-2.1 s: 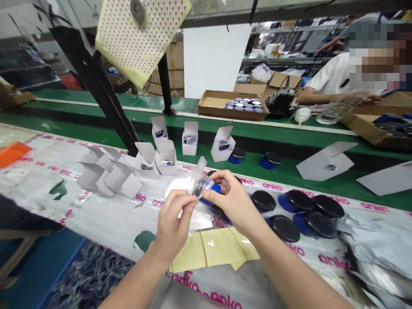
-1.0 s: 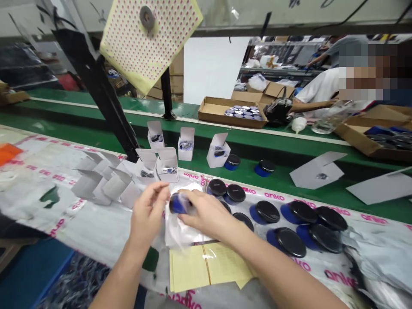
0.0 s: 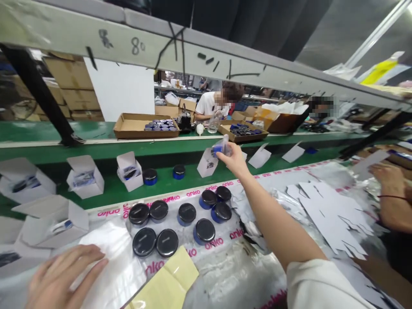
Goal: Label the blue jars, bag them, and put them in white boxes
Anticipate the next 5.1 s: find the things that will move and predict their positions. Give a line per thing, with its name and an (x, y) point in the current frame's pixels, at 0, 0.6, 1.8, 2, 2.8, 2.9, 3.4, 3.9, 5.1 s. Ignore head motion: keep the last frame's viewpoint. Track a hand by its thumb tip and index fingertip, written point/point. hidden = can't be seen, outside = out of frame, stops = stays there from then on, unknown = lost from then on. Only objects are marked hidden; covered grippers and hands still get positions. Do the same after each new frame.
blue jar with black lid: (219, 149) (208, 166) (180, 170) stops
clear plastic bag: (220, 146) (208, 164) (180, 169) stops
blue jar with black lid: (150, 177) (150, 177) (150, 177) (150, 177) (150, 177) (150, 177) (150, 177) (150, 177) (125, 183)
yellow label sheet: (164, 285) (164, 285) outside outside outside outside outside outside outside
left hand: (97, 265)/(100, 259) (120, 234)/(121, 233) (154, 293)/(159, 267) (154, 291)/(159, 276) (153, 297)/(157, 294) (154, 296)/(157, 295) (152, 296)/(153, 299) (153, 298)/(160, 276) (121, 188)/(134, 169)
right hand: (217, 152)/(219, 143) (209, 170)/(204, 168) (164, 282)/(156, 279) (159, 293)/(153, 287) (164, 292)/(161, 298) (163, 292)/(160, 295) (163, 293)/(160, 300) (163, 289)/(158, 298) (180, 229)/(185, 241)

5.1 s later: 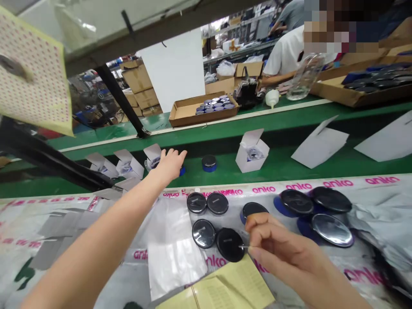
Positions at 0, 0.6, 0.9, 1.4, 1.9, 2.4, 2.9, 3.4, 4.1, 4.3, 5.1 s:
blue jar with black lid: (180, 169) (208, 185) (207, 194) (197, 213) (184, 218) (182, 219) (183, 221) (166, 215) (162, 268) (160, 266) (157, 269)
left hand: (178, 173)/(187, 155) (211, 195)/(205, 152) (212, 207)/(208, 175) (202, 235)/(202, 193) (189, 251)/(185, 200) (187, 251)/(186, 200) (189, 251)/(189, 200) (166, 239)/(163, 197) (172, 283)/(166, 245) (170, 290)/(164, 242) (156, 222)/(157, 214)
right hand: (249, 241)/(258, 259) (236, 192)/(241, 203) (221, 200)/(230, 209) (207, 226)/(214, 231) (195, 225)/(195, 234) (193, 226)/(192, 235) (197, 225)/(194, 234) (186, 209)/(191, 204) (174, 219)/(168, 199) (174, 209)/(171, 206) (167, 206)/(162, 212)

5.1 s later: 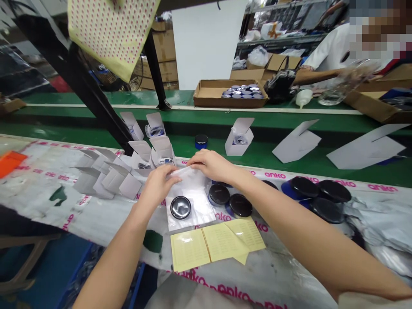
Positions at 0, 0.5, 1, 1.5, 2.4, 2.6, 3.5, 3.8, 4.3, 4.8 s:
blue jar with black lid: (180, 208) (180, 208) (180, 208) (180, 208) (180, 208) (180, 208) (201, 207) (209, 195) (197, 187) (219, 187)
clear plastic bag: (185, 174) (182, 174) (162, 166) (177, 174) (165, 184) (168, 179) (191, 185) (204, 190) (199, 182) (227, 193)
left hand: (180, 177)/(181, 172) (168, 182)/(168, 168) (143, 171)/(138, 170) (165, 180)/(147, 160) (167, 190)/(153, 175) (160, 184)/(151, 179) (186, 189)/(196, 188) (190, 199)/(201, 189) unknown
right hand: (192, 166)/(187, 170) (195, 169)/(186, 161) (187, 165)/(183, 155) (183, 162)/(181, 155) (172, 183)/(165, 186) (187, 173)/(179, 167) (195, 224)/(199, 170) (199, 202)/(204, 182) (188, 197)/(201, 185) (186, 209)/(188, 177)

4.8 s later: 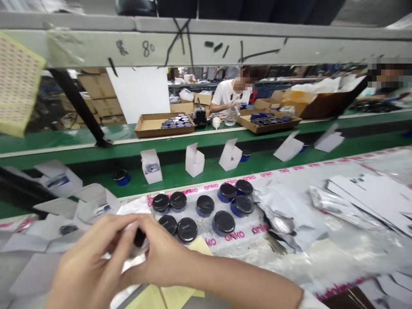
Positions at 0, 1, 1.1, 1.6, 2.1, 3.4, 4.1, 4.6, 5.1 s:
blue jar with black lid: (138, 236) (190, 161) (189, 159) hidden hidden (168, 167) stops
clear plastic bag: (140, 243) (190, 158) (188, 157) hidden hidden (167, 166) stops
blue jar with black lid: (121, 178) (117, 177) (117, 171) (105, 179) (127, 253) (131, 263) (132, 263) (238, 198) (224, 201)
clear plastic bag: hidden hidden hidden hidden hidden (106, 235) (108, 238) (125, 236) (122, 246)
left hand: (143, 236)/(150, 227) (129, 179)/(123, 174) (125, 173)/(122, 170) (107, 191)/(109, 165) (132, 269)/(126, 234) (84, 258)/(80, 245) (103, 248)/(99, 235) (112, 240)/(106, 234) (111, 251)/(101, 244)
right hand: (108, 280)/(116, 231) (194, 167)/(187, 160) (196, 168)/(185, 161) (184, 175)/(183, 173) (143, 225)/(141, 225) (123, 223)/(124, 207) (137, 282)/(125, 262) (234, 199)/(233, 182) (222, 205)/(210, 197)

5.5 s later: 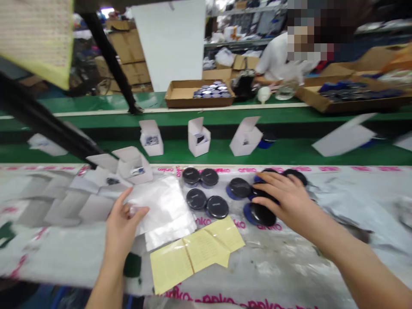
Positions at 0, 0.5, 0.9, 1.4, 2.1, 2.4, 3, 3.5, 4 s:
blue jar with black lid: (191, 176) (191, 176) (191, 176) (191, 176) (191, 176) (191, 176) (191, 176) (214, 161) (202, 198)
clear plastic bag: (154, 197) (152, 202) (156, 199) (155, 198) (148, 201) (120, 209) (157, 188) (171, 175) (189, 177)
left hand: (150, 205)/(132, 188) (147, 212)/(134, 193) (143, 212)/(138, 201) (149, 210)/(147, 214) (134, 214)/(130, 213) (82, 221)/(80, 225) (137, 196)/(134, 195) (156, 175)/(153, 173) (187, 187)/(187, 190)
right hand: (255, 190)/(252, 188) (164, 207)/(158, 213) (177, 183)/(178, 170) (156, 211)/(158, 198) (162, 179)/(157, 180) (170, 188)/(171, 194) (197, 183)/(190, 166) (208, 162)/(207, 135) (186, 219)/(191, 172)

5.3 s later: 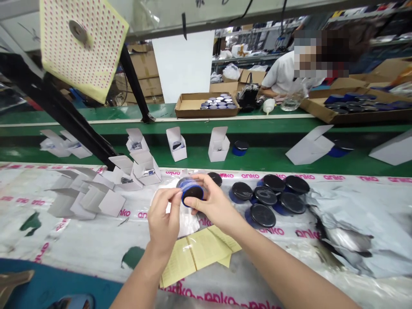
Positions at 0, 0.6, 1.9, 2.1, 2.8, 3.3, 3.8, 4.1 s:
blue jar with black lid: (191, 191) (184, 203) (202, 145) stops
clear plastic bag: (189, 187) (181, 208) (202, 143) stops
left hand: (179, 195)/(184, 194) (180, 192)/(177, 189) (188, 189)/(197, 191) (188, 180)/(194, 181) (155, 208)/(151, 203) (169, 209)/(166, 197) (165, 205)/(168, 203) (167, 213)/(166, 202)
right hand: (182, 200)/(190, 179) (169, 220)/(167, 189) (216, 155)/(210, 142) (229, 156)/(218, 151) (183, 195)/(180, 196) (172, 204)/(172, 205) (177, 198)/(172, 199) (172, 197)/(170, 200)

